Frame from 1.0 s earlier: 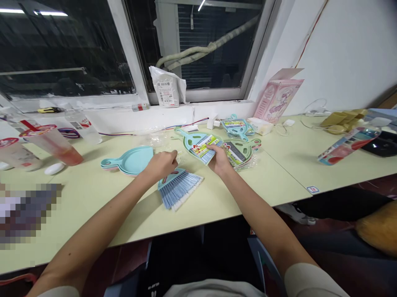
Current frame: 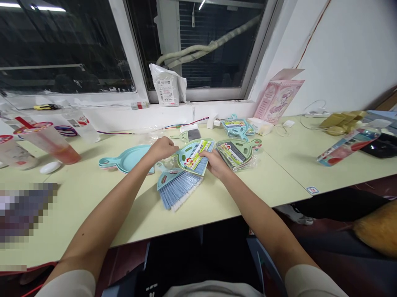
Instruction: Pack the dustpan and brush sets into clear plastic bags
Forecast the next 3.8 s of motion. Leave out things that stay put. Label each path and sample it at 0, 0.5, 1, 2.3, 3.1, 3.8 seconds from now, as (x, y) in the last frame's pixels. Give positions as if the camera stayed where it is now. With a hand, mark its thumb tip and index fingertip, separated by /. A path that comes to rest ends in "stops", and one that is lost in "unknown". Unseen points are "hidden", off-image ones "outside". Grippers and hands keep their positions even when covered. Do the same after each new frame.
clear plastic bag: (169, 158) (177, 159) (172, 153) (183, 153) (188, 153) (185, 153)
left hand: (176, 150)/(168, 151) (186, 155)/(178, 156) (166, 136)/(160, 136) (173, 140)/(174, 143) (176, 145)/(178, 144) (166, 146)/(171, 148)
right hand: (199, 155)/(198, 149) (194, 158)/(194, 152) (199, 155)/(198, 147) (207, 143)/(202, 143) (205, 141)/(203, 142) (200, 151)/(199, 148)

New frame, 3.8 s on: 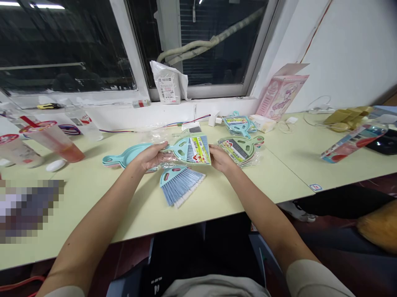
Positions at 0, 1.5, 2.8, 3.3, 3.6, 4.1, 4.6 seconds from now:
left hand: (168, 144)/(173, 145) (162, 146)/(163, 146) stops
right hand: (202, 149)/(201, 146) (214, 140)/(214, 139) (209, 143)/(208, 149) (206, 145)/(206, 148) (209, 140)/(205, 146) (211, 137)/(205, 144) unknown

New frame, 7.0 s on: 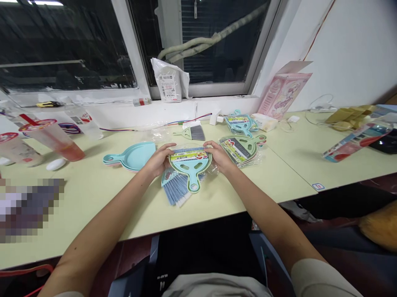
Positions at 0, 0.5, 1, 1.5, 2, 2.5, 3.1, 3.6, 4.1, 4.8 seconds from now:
left hand: (176, 153)/(176, 145) (173, 152)/(173, 150) (175, 151)/(176, 147) (176, 150)/(175, 147) (181, 152)/(175, 151) (182, 154)/(174, 153) (183, 156)/(172, 152) (182, 155)/(173, 152) (181, 153)/(172, 150) (177, 150)/(166, 146)
right hand: (204, 150)/(205, 146) (206, 145)/(209, 147) (207, 150)/(210, 146) (207, 146)/(210, 144) (210, 150)/(210, 145) (203, 150)/(208, 148) (201, 149)/(207, 148) (188, 161)/(182, 158) (192, 156)/(189, 155) (206, 146)/(202, 147)

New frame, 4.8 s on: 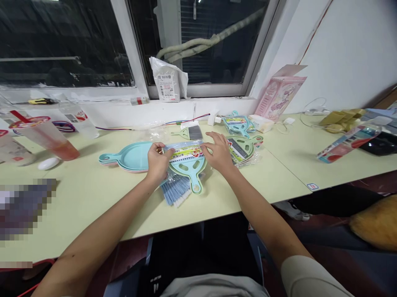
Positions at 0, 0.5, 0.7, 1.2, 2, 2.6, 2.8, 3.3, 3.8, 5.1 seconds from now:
green dustpan and blue brush set with label: (188, 161) (187, 159) (187, 159) (188, 160) (189, 161) (191, 158) (191, 158) (192, 158) (190, 159) (226, 133)
clear plastic bag: (188, 161) (187, 159) (187, 159) (188, 160) (189, 162) (191, 160) (191, 160) (192, 160) (190, 161) (226, 134)
left hand: (175, 150)/(164, 146) (174, 149)/(164, 146) (174, 149)/(164, 146) (174, 149)/(164, 147) (168, 147)/(167, 146) (168, 145)/(164, 147) (172, 144)/(166, 150) (173, 148)/(170, 153) (171, 149)/(168, 154) (177, 150)/(177, 155)
right hand: (204, 147)/(200, 147) (204, 145)/(201, 142) (204, 144)/(203, 142) (204, 144)/(204, 144) (209, 144)/(212, 153) (212, 142)/(216, 151) (212, 142)/(215, 151) (212, 141)/(216, 151) (209, 142)/(211, 151) (242, 141)/(233, 132)

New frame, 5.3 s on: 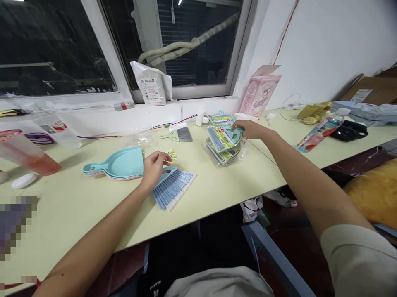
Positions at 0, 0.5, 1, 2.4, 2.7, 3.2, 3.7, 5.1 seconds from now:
light blue dustpan: (124, 163) (124, 163) (124, 163) (124, 163) (126, 163) (125, 164) (123, 163) (160, 158)
light blue hand brush: (170, 184) (170, 184) (170, 184) (170, 184) (166, 182) (165, 184) (170, 179) (173, 159)
left hand: (166, 155)/(167, 160) (167, 157)/(168, 163) (167, 157)/(168, 162) (121, 156)/(118, 153) (120, 161)/(115, 156) (112, 161)/(109, 157) (108, 159)/(109, 156) (149, 140)/(148, 136)
right hand: (244, 136)/(232, 131) (243, 139)/(232, 136) (244, 140)/(236, 138) (168, 168)/(170, 167) (171, 166)/(173, 172) (167, 170)/(168, 173) (173, 162)/(174, 166) (182, 144)/(183, 150)

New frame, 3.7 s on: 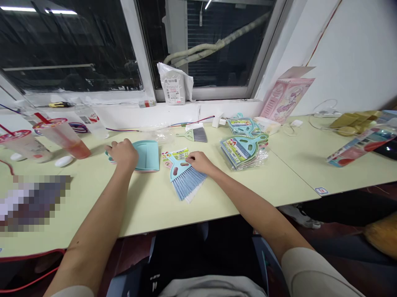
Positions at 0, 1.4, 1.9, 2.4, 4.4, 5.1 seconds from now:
light blue dustpan: (143, 154) (177, 153) (183, 163) (185, 170) (199, 152) (194, 155)
light blue hand brush: (184, 175) (189, 156) (184, 162) (185, 168) (199, 151) (195, 154)
yellow-green label card: (176, 154) hidden hidden hidden (174, 155) (182, 158)
left hand: (130, 150)/(130, 147) (167, 135)/(166, 132) (181, 153)/(175, 152) (184, 158)/(174, 158) (161, 152)/(163, 152) (167, 146)/(169, 146)
right hand: (187, 160)/(187, 164) (198, 143)/(199, 148) (192, 150)/(194, 154) (187, 155)/(188, 159) (207, 142)/(206, 145) (204, 145)/(204, 147)

